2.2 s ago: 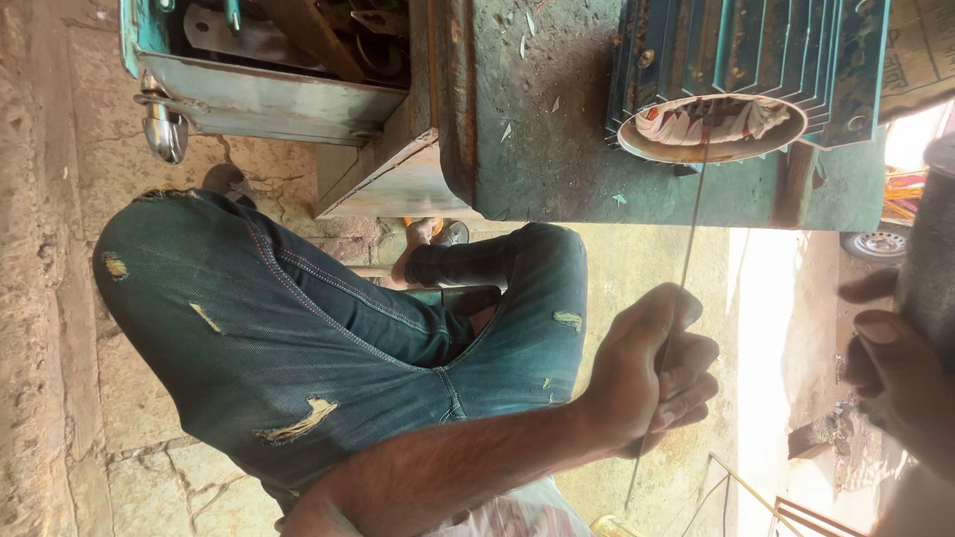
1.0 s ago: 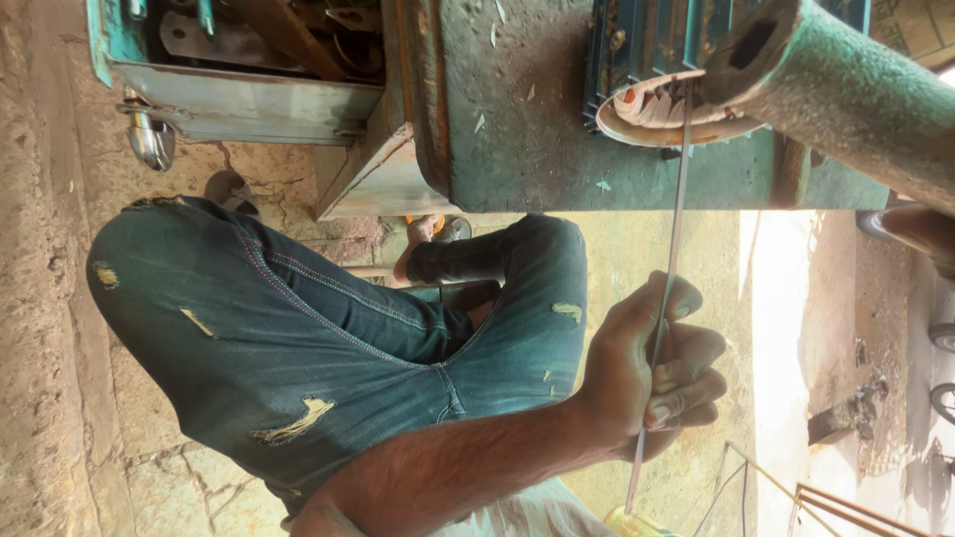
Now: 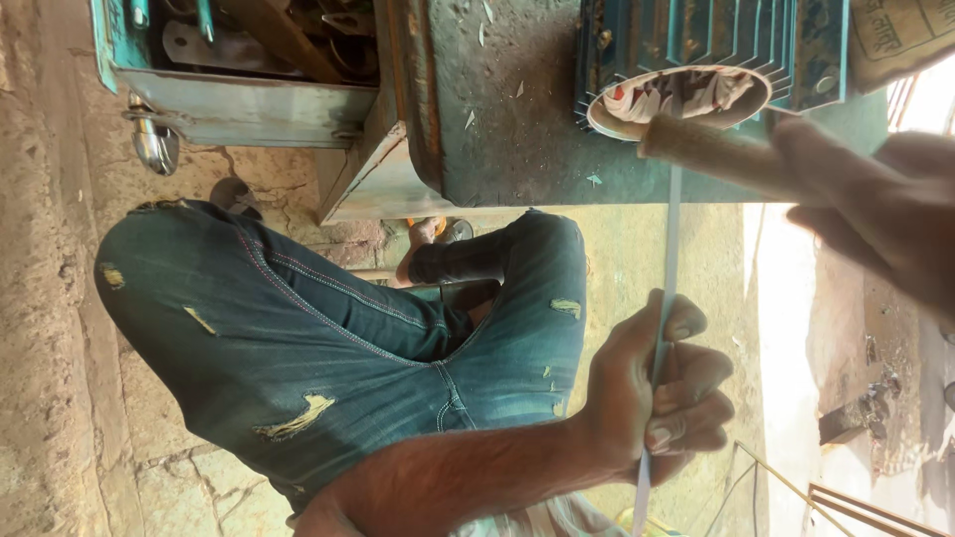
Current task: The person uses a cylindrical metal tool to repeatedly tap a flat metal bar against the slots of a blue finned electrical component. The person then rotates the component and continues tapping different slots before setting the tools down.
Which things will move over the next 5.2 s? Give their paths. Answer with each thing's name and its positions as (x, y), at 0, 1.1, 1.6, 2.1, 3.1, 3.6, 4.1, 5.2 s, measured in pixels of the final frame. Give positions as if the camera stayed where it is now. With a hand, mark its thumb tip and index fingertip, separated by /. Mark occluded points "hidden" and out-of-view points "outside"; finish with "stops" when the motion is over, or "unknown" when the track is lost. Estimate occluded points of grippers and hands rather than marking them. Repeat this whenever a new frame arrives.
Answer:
blue finned motor housing: (694, 42) (694, 42) (661, 45) (703, 18) stops
flat dark metal bar: (666, 306) (794, 404) (831, 380) (823, 340) (684, 289) (673, 291) stops
cylindrical metal tool: (754, 164) (841, 396) (867, 384) (887, 357) (749, 256) (736, 200) (715, 214) (809, 226)
left hand: (655, 288)/(671, 349) (726, 143)/outside (746, 86)/outside outside (683, 309)/(700, 330) (667, 295)/(691, 328) (656, 309)/(679, 332) (660, 310)/(685, 337)
right hand: (795, 208)/(775, 159) (851, 373)/(802, 376) (845, 366)/(800, 375) (825, 341)/(796, 345) (721, 277)/(721, 234) (721, 247)/(775, 175) (712, 254)/(756, 194) (775, 264)/(835, 205)

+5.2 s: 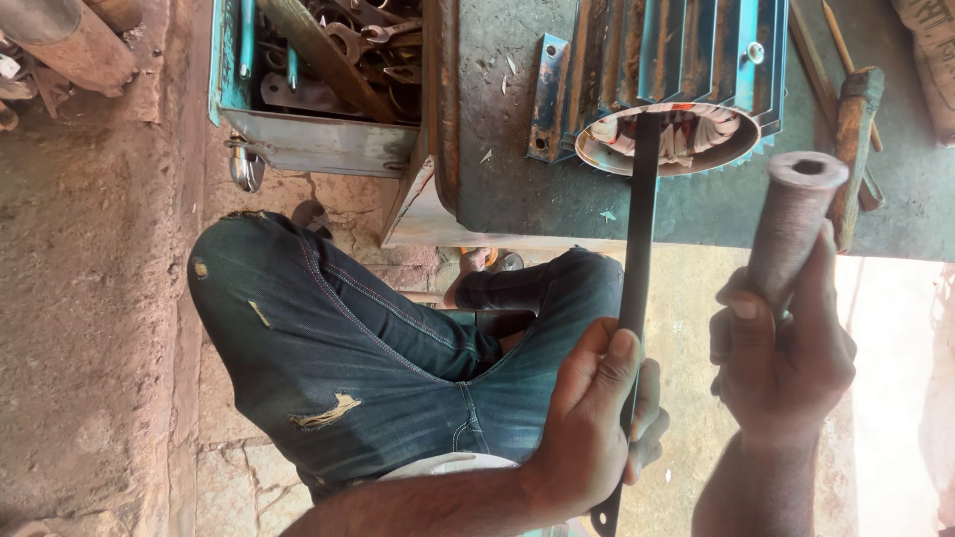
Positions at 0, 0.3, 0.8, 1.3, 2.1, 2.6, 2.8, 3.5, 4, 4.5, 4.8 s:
flat dark metal bar: (631, 316) (622, 317) (632, 314) (624, 312) (630, 302) (630, 308) (638, 303) (638, 302) (647, 302) (640, 314) (628, 315)
cylindrical metal tool: (780, 254) (727, 254) (736, 261) (810, 253) (765, 233) (730, 236) (773, 239) (729, 229) (819, 231) (874, 121) (850, 157)
left hand: (620, 334)/(650, 362) (614, 334)/(640, 362) (629, 337)/(649, 365) (615, 334)/(634, 371) (619, 316)/(627, 363) (618, 337)/(635, 376) (627, 332)/(643, 373) stops
right hand: (748, 292)/(807, 232) (705, 286)/(751, 221) (719, 297)/(764, 231) (776, 297)/(858, 232) (703, 269)/(735, 193) (718, 272)/(759, 202) (755, 278)/(807, 205) (737, 301)/(767, 224) (801, 291)/(871, 222) (814, 276)/(867, 195) (788, 236)/(794, 151)

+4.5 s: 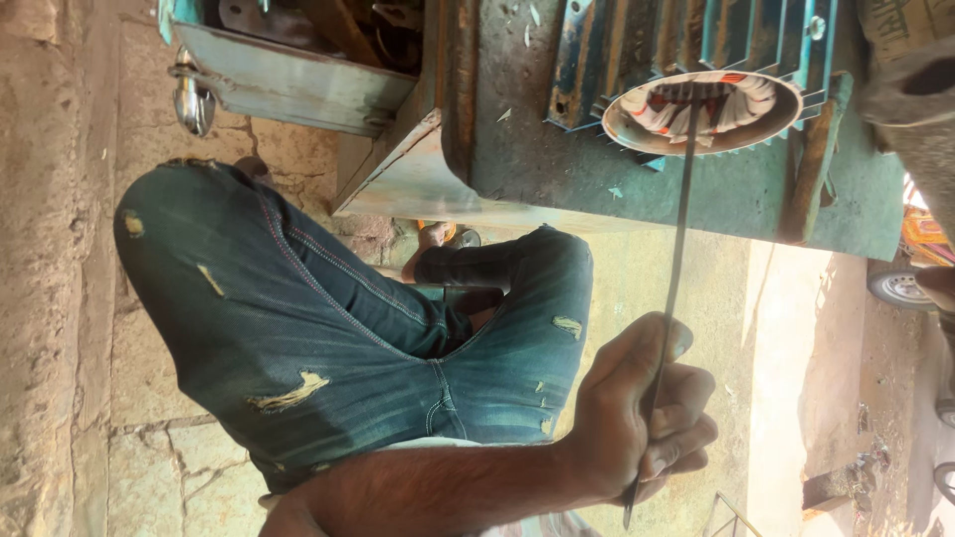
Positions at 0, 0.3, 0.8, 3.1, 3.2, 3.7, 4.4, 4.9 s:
blue finned motor housing: (712, 48) (712, 48) (712, 48) (743, 92) (686, 59) stops
flat dark metal bar: (671, 306) (660, 307) (668, 312) (771, 332) (744, 322) (654, 316) (646, 306) (644, 289)
cylindrical metal tool: (922, 127) (895, 161) (819, 162) (803, 350) (795, 335) (726, 247) (723, 290) (701, 230)
left hand: (653, 316)/(682, 360) (639, 322)/(678, 363) (654, 331)/(690, 377) (918, 155)/(916, 45) outside/(939, 174) (631, 392)/(629, 396) (640, 362)/(653, 379) (638, 350)/(647, 369)
right hand: (837, 278)/(904, 201) (817, 236)/(840, 150) (770, 250)/(760, 173) (756, 347)/(758, 343) (733, 328)/(745, 316) (669, 266)/(680, 243) (707, 309)/(701, 257) (685, 250)/(723, 210)

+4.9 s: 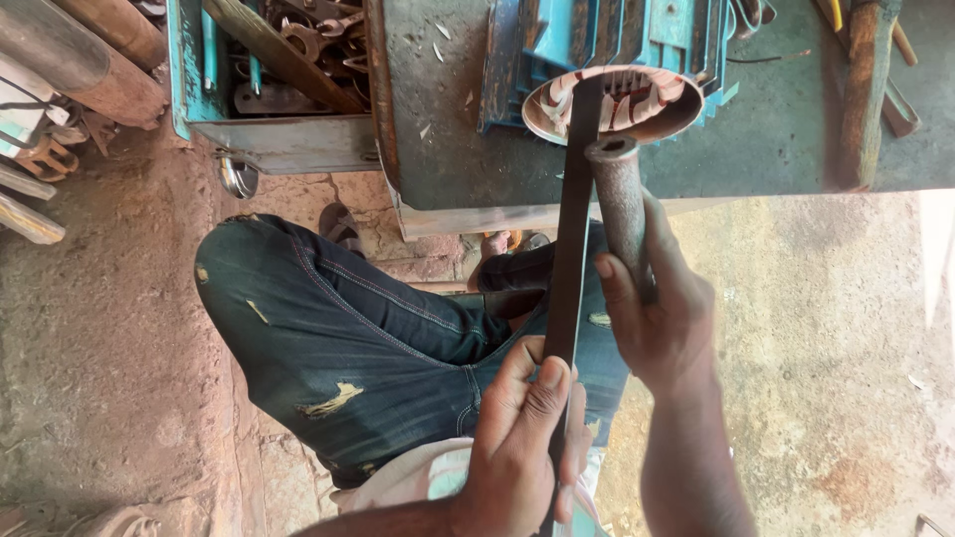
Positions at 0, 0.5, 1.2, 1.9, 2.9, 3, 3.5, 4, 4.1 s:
flat dark metal bar: (566, 301) (569, 301) (576, 306) (566, 307) (569, 309) (567, 310) (568, 318) (558, 319) (571, 317)
cylindrical metal tool: (627, 231) (637, 234) (674, 246) (627, 239) (674, 257) (680, 253) (638, 243) (631, 251) (683, 247)
left hand: (556, 363)/(584, 379) (556, 362)/(585, 380) (559, 363)/(589, 385) (557, 343)/(590, 364) (557, 347)/(588, 359) (552, 348)/(585, 364) (553, 348)/(583, 376) (541, 355)/(579, 373) (554, 359)/(589, 375)
right hand: (610, 255)/(649, 206) (620, 263)/(652, 202) (647, 279)/(708, 211) (613, 273)/(653, 205) (648, 286)/(706, 222) (655, 283)/(714, 216) (627, 269)/(665, 192) (617, 286)/(652, 219) (664, 289)/(716, 213)

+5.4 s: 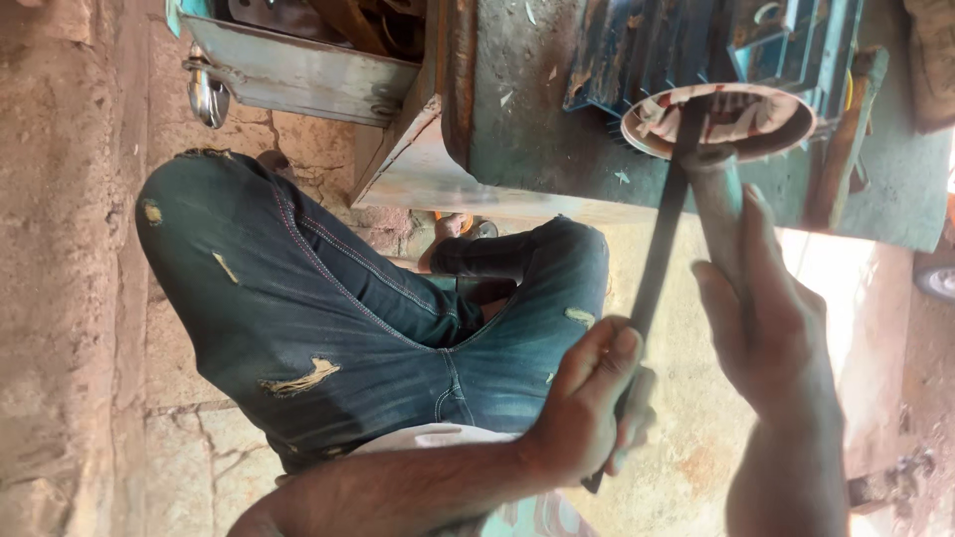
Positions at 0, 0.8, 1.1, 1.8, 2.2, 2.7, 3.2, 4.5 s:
flat dark metal bar: (649, 295) (646, 293) (644, 295) (641, 305) (640, 300) (647, 300) (665, 292) (669, 303)
cylindrical metal tool: (725, 231) (775, 256) (806, 245) (716, 239) (731, 245) (721, 235) (772, 236) (787, 255)
left hand: (629, 338)/(645, 370) (628, 339)/(648, 364) (624, 334)/(641, 368) (631, 330)/(646, 367) (627, 333)/(645, 356) (637, 333)/(654, 359) (654, 325)/(670, 349) (661, 334)/(678, 356)
right hand: (713, 272)/(761, 200) (750, 287)/(818, 222) (782, 280)/(850, 219) (713, 278)/(748, 213) (710, 276)/(758, 207) (707, 271)/(755, 206) (752, 266)/(810, 201) (768, 277)/(833, 218)

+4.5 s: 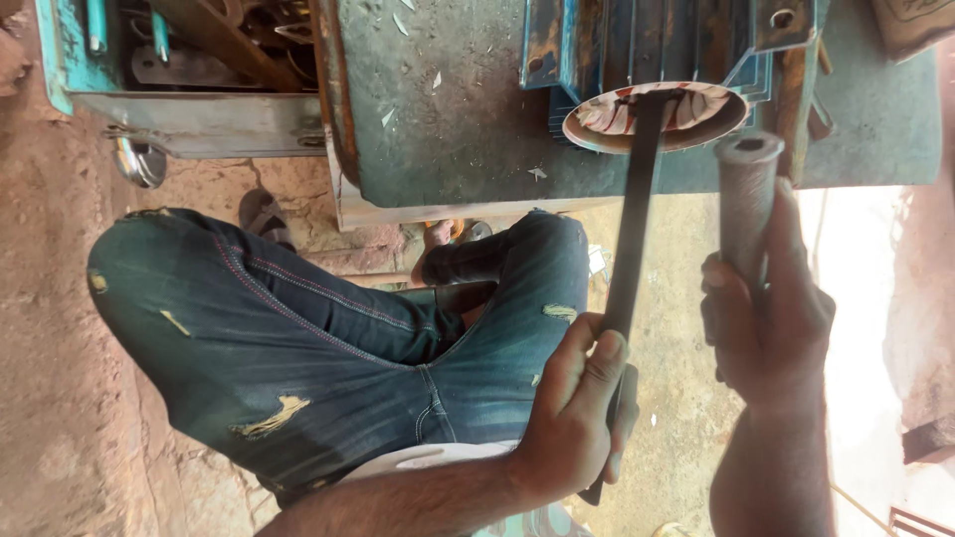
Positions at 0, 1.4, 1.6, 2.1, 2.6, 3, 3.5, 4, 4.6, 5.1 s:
flat dark metal bar: (621, 298) (622, 298) (623, 293) (620, 293) (629, 296) (624, 305) (608, 306) (612, 300) (690, 345) (694, 358)
cylindrical metal tool: (743, 231) (697, 226) (745, 220) (810, 211) (697, 209) (708, 231) (686, 241) (719, 268) (735, 353) (731, 365)
left hand: (613, 334)/(637, 353) (608, 336)/(632, 362) (615, 329)/(635, 364) (607, 323)/(623, 361) (614, 324)/(634, 363) (606, 329)/(622, 366) (590, 340)/(610, 377) (584, 370)/(600, 393) (610, 262)/(586, 221) unknown
right hand: (726, 257)/(788, 187) (676, 259)/(719, 184) (725, 256)/(782, 187) (783, 263)/(862, 181) (701, 265)/(731, 188) (692, 276)/(712, 194) (674, 278)/(704, 196) (692, 294)/(709, 244) (674, 353)/(675, 347) (685, 359)/(705, 350)

